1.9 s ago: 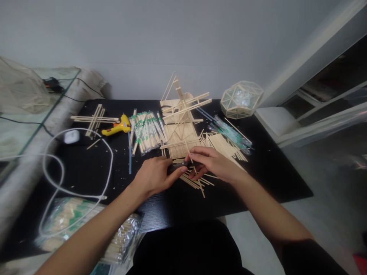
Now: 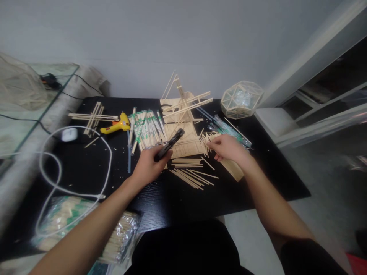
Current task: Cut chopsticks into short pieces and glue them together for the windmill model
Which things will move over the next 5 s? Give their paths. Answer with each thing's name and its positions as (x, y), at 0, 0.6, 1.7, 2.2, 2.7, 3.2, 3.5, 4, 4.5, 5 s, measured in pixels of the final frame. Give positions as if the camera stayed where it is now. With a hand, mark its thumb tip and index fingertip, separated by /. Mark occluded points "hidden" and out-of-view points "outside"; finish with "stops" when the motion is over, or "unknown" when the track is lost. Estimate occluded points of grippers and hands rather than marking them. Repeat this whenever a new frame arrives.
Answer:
black cutting pliers: (170, 144) (169, 141) (179, 148) (180, 148) (179, 148) (168, 137) (170, 139) (171, 140) stops
partly cut bamboo chopstick: (209, 145) (212, 158) (196, 161) (197, 161) (197, 161) (196, 161) (196, 162) (196, 163) (196, 157) hidden
left hand: (171, 153)/(166, 160) (168, 149)/(161, 157) (176, 156)/(170, 147) (176, 157)/(170, 147) (176, 157)/(169, 150) (166, 144)/(165, 154) (168, 145)/(167, 154) (170, 147)/(167, 156) (170, 147)/(165, 158) (171, 149)/(165, 159)
right hand: (206, 145)/(213, 152) (206, 151)/(209, 147) (188, 150)/(189, 151) (187, 150)/(188, 151) (187, 150)/(188, 151) (187, 149)/(184, 143) (188, 147)/(187, 143) (189, 147)/(188, 142) (191, 158)/(195, 159) (188, 171)/(189, 172)

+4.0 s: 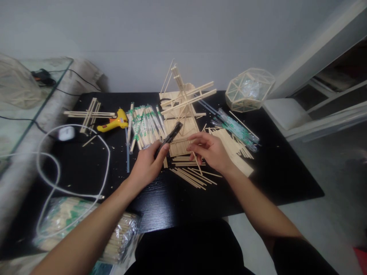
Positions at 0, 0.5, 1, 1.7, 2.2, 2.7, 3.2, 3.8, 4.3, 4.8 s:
black cutting pliers: (170, 137) (171, 138) (171, 139) (172, 139) (173, 144) (174, 147) (174, 146) (173, 145) (175, 147) (176, 147)
partly cut bamboo chopstick: (197, 163) (198, 155) hidden hidden hidden hidden hidden hidden hidden hidden
left hand: (169, 145)/(167, 155) (169, 146)/(164, 157) (170, 147)/(164, 158) (169, 147)/(163, 157) (175, 155)/(166, 163) (173, 159)/(168, 165) (172, 158)/(169, 164) (171, 158)/(168, 163) (173, 162)/(172, 165) (175, 162)/(174, 165)
right hand: (189, 145)/(188, 140) (192, 157)/(197, 157) (189, 169)/(190, 170) (204, 173)/(200, 175) (207, 182)/(207, 174) (195, 187)/(196, 177) (194, 189)/(193, 175) (204, 193)/(196, 175) (201, 192)/(195, 176) (201, 192)/(195, 176)

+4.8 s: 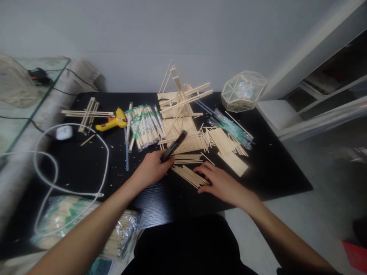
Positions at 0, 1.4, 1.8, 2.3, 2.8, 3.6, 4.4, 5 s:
right hand: (199, 188)/(193, 173) (204, 188)/(195, 176) (203, 186)/(196, 176) (202, 186)/(195, 176) (203, 187)/(196, 176) (208, 186)/(197, 178) (207, 185)/(196, 179) (206, 187)/(195, 179)

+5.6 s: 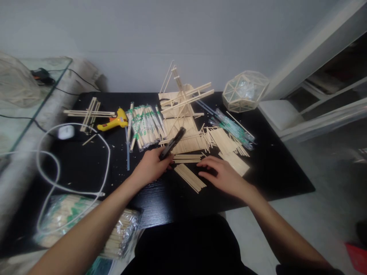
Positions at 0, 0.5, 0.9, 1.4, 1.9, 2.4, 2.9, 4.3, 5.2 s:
black cutting pliers: (173, 143) (173, 143) (173, 143) (165, 140) (166, 140) (155, 130) (156, 131) (174, 143) (173, 144)
bunch of short chopstick pieces: (190, 177) (185, 174) (181, 170) (182, 168) (183, 168) (187, 165) stops
long bamboo chopstick: hidden hidden hidden (183, 138) (183, 138) (175, 140) (175, 140) (191, 144) (190, 145)
left hand: (173, 157)/(171, 160) (171, 154)/(166, 161) (170, 154)/(166, 160) (163, 151)/(160, 154) (165, 150)/(161, 155) (157, 140)/(154, 145) (159, 142)/(157, 141) (168, 152)/(167, 146) (162, 154)/(161, 154)
right hand: (200, 172)/(197, 167) (184, 182)/(183, 171) (186, 174)/(180, 174) (185, 169)/(181, 165) (183, 171)/(180, 162) (188, 142)/(184, 142) (189, 139)/(187, 142) (188, 145)/(182, 144) (186, 144)/(181, 146)

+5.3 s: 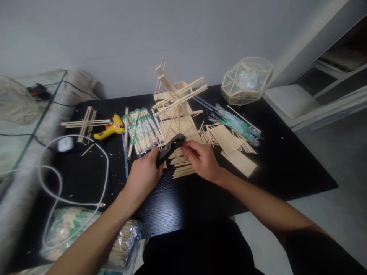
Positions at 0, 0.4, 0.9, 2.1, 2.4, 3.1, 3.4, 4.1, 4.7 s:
left hand: (159, 160)/(158, 159) (159, 159)/(159, 159) (161, 159)/(161, 157) (163, 159)/(162, 160) (163, 160)/(166, 155) (166, 160)/(164, 162) (167, 160)/(168, 156) (166, 160)/(166, 155) (164, 161)/(163, 163)
right hand: (182, 148)/(178, 150) (182, 149)/(179, 150) (181, 147)/(186, 161) (179, 151)/(181, 151) (181, 149)/(183, 157) (181, 147)/(181, 155) (181, 147)/(181, 157) (182, 147)/(181, 156) (180, 149)/(178, 155)

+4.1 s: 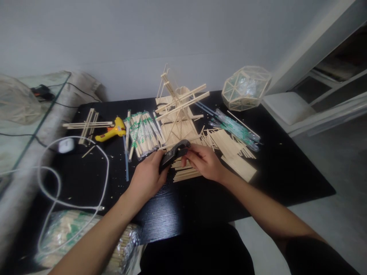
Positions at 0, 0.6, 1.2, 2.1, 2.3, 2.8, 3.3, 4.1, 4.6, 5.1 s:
black cutting pliers: (174, 154) (174, 153) (162, 146) (112, 131) (116, 132) (131, 138) (182, 157) (172, 169) (168, 168) (162, 160)
long bamboo chopstick: (187, 154) (186, 153) (199, 172) (164, 169) (165, 173) (169, 171) (186, 179) (186, 170) (186, 174) (183, 174)
left hand: (167, 163)/(168, 158) (165, 164)/(164, 166) (172, 156)/(170, 166) (142, 139)/(139, 147) (144, 139)/(142, 151) (152, 146)/(151, 153) (189, 170)/(182, 168) (191, 182)/(184, 179) (191, 183)/(182, 181) (186, 179)/(178, 176)
right hand: (184, 151)/(183, 159) (183, 153)/(179, 159) (188, 147)/(184, 143) (194, 176)/(191, 175) (193, 174)/(189, 177) (185, 176)/(183, 177) (184, 182)/(183, 185) (186, 183)/(181, 182) (185, 184)/(181, 186) (184, 187)/(179, 185)

